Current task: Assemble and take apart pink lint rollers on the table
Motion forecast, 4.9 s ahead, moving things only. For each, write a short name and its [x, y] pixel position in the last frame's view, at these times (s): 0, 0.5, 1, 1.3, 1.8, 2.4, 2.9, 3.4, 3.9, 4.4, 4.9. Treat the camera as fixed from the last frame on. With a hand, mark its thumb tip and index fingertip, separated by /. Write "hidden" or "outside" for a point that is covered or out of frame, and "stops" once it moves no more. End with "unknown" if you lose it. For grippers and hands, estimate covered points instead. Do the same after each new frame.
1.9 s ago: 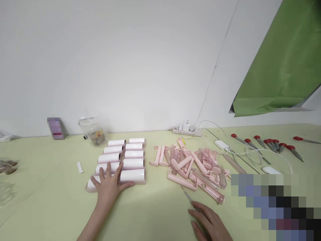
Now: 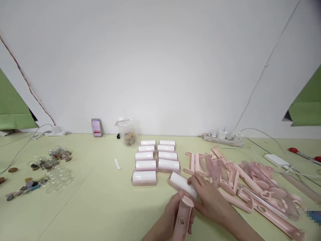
pink lint roller frame: [183, 220] [178, 207] [171, 209] [171, 207] [170, 207] [171, 209] [161, 202] [168, 209] [169, 216] [172, 218] [173, 218]
white lint roll: [183, 185] [191, 186] [191, 190] [200, 188] [199, 191] [201, 203] [201, 204] [201, 206] [202, 202] [202, 212] [200, 211]
translucent pink roller cover: [181, 191] [188, 193] [188, 198] [198, 186] [196, 187] [187, 189] [175, 183] [177, 189] [177, 188] [179, 184] [180, 184]
round pink end plug: hidden hidden hidden hidden hidden hidden [183, 186] [182, 186] [180, 188] [180, 191] [178, 188]
round pink end plug: hidden hidden hidden hidden hidden [196, 205] [189, 202] hidden hidden hidden hidden
left hand: [181, 189]/[193, 206] [167, 175]/[175, 182] [166, 176]/[171, 184] [166, 176]/[171, 184] [165, 174]/[172, 183] [171, 176]/[176, 187] [160, 171]/[168, 173] [173, 180]/[175, 189] [177, 186]/[175, 194] [179, 188]/[176, 194] [173, 182]/[177, 191]
right hand: [187, 191]/[185, 183] [194, 193]/[187, 177] [192, 191]/[187, 177] [200, 178]/[191, 183] [196, 176]/[189, 181] [192, 180]/[184, 185] [188, 189]/[182, 186] [192, 204]/[184, 190] [197, 208]/[184, 192] [199, 228]/[182, 208] [193, 228]/[178, 208]

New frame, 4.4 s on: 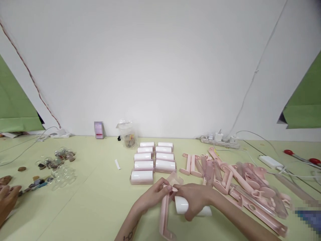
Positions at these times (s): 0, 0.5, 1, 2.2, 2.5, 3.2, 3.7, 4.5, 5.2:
pink lint roller frame: [165, 212] [165, 213] [161, 207] [178, 192] [203, 204] [205, 217] [208, 217] [203, 232] [203, 231]
white lint roll: [193, 207] [190, 206] [187, 205] [233, 212] [232, 212] [225, 223] [229, 225] [225, 213] [222, 188]
round pink end plug: [174, 189] [172, 186] hidden [198, 178] [200, 180] hidden hidden [210, 200] [206, 196]
round pink end plug: hidden hidden hidden [217, 207] [216, 205] [211, 219] [212, 216] [227, 194] [238, 177]
left hand: [171, 185]/[170, 191] [167, 179]/[170, 188] [165, 175]/[170, 185] [175, 175]/[174, 174] [193, 173]/[202, 173] [199, 189]/[202, 196] [202, 191]/[203, 195] [206, 196]/[213, 215] [206, 195]/[211, 202]
right hand: [189, 222]/[176, 205] [184, 221]/[172, 204] [181, 216]/[167, 200] [220, 199]/[201, 178] [221, 194]/[202, 186] [203, 202]/[200, 202] [206, 193]/[204, 197] [215, 183]/[207, 186] [237, 180]/[228, 170]

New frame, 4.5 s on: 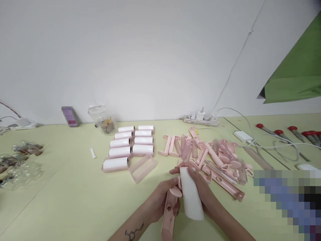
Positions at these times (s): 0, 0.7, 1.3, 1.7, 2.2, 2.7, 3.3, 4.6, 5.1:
pink lint roller frame: [170, 213] [168, 213] [163, 213] [166, 206] [166, 197] [161, 183] [163, 185] [157, 180] [165, 181]
white lint roll: [191, 194] [193, 170] [188, 165] [190, 167] [174, 193] [168, 175] [171, 178] [170, 184] [172, 176]
round pink end plug: [180, 182] [176, 179] [171, 175] [168, 172] [164, 169] [151, 163] [151, 166] hidden [153, 164]
round pink end plug: [196, 176] [209, 158] [200, 178] [192, 194] [181, 215] [183, 184] hidden hidden hidden
left hand: [177, 178]/[181, 196] [176, 179]/[180, 184] [176, 175]/[180, 186] [161, 164]/[175, 173] [157, 164]/[169, 168] [151, 160]/[150, 156] [153, 170]/[152, 157] [156, 172]/[151, 161] [157, 167]/[153, 162]
right hand: [186, 166]/[179, 169] [207, 162]/[201, 151] [178, 180]/[197, 149] [186, 183]/[197, 149] [182, 215]/[172, 167] [185, 177]/[176, 186] [192, 182]/[177, 177] [178, 202]/[170, 179] [178, 193]/[177, 180]

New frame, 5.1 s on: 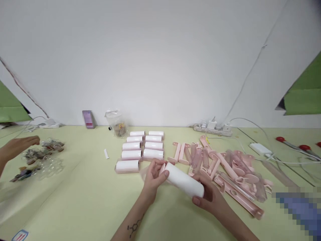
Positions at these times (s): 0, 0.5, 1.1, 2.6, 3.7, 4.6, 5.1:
pink lint roller frame: [177, 185] [178, 190] [180, 192] [182, 187] [178, 201] [177, 218] [179, 221]
white lint roll: [184, 181] [179, 186] [181, 188] [181, 180] [190, 206] [184, 226] [186, 228]
round pink end plug: hidden [195, 197] [197, 200] [199, 182] hidden hidden hidden
left hand: [169, 171]/[165, 165] [179, 181]/[174, 172] [179, 182]/[174, 174] [180, 177]/[172, 172] [193, 190]/[198, 196] outside/[201, 217] outside/[201, 214]
right hand: [189, 199]/[188, 187] [193, 195]/[200, 194] [196, 197]/[206, 192] [196, 179]/[200, 170] [193, 186]/[189, 180] [205, 216]/[182, 205] [208, 226]/[183, 208]

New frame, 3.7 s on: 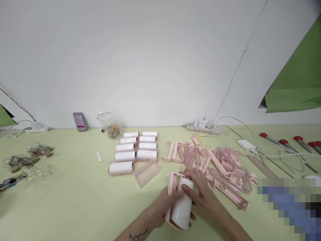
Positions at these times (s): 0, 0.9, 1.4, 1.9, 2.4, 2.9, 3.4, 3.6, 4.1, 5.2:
pink lint roller frame: [171, 199] [169, 217] [172, 219] [162, 201] [165, 194] [180, 189] [175, 198] [177, 201] [178, 199] [191, 203]
white lint roll: [183, 204] [177, 223] [179, 226] [173, 206] [167, 209] [172, 190] [167, 199] [170, 201] [173, 207] [180, 202]
round pink end plug: hidden hidden hidden hidden hidden [183, 191] [176, 202] [178, 208] hidden hidden
left hand: [185, 188]/[190, 194] outside/[193, 213] outside/[193, 211] [178, 209]/[181, 191] [172, 202]/[182, 196] [174, 198]/[175, 181] [172, 212]/[174, 196] [173, 216]/[177, 198] outside/[184, 210] [188, 223]/[178, 183]
right hand: [185, 184]/[181, 178] [196, 212]/[174, 203] [199, 221]/[176, 206] [180, 195]/[176, 179] [182, 193]/[178, 183] [179, 191]/[184, 190] [174, 201]/[182, 197] [174, 208]/[186, 202] [178, 224]/[194, 222] [179, 203]/[181, 187]

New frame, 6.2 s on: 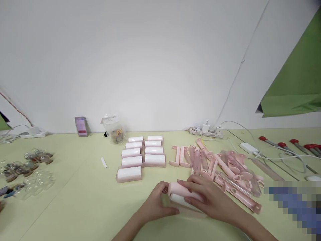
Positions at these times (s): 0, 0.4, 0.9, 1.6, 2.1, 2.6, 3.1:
pink lint roller frame: [186, 191] [184, 192] [184, 195] [179, 185] [180, 186] [177, 189] [178, 193]
white lint roll: [185, 201] [183, 201] [183, 204] [179, 194] [180, 195] [179, 196] [178, 200]
translucent pink roller cover: [187, 210] [186, 210] [183, 209] [180, 198] [179, 199] [179, 200] [179, 207]
translucent pink roller handle: [197, 163] [197, 163] [197, 163] [195, 162] [186, 173] [182, 174] [182, 179]
left hand: [177, 213]/[172, 191] [178, 215]/[173, 191] [178, 215]/[173, 190] [171, 198]/[166, 178] [172, 200]/[167, 181] [175, 204]/[165, 189] [180, 211]/[170, 200]
right hand: [187, 198]/[177, 186] [187, 199]/[175, 186] [185, 202]/[173, 187] [199, 163]/[194, 161] [189, 176]/[185, 174] [181, 178]/[182, 179] [177, 181]/[178, 180]

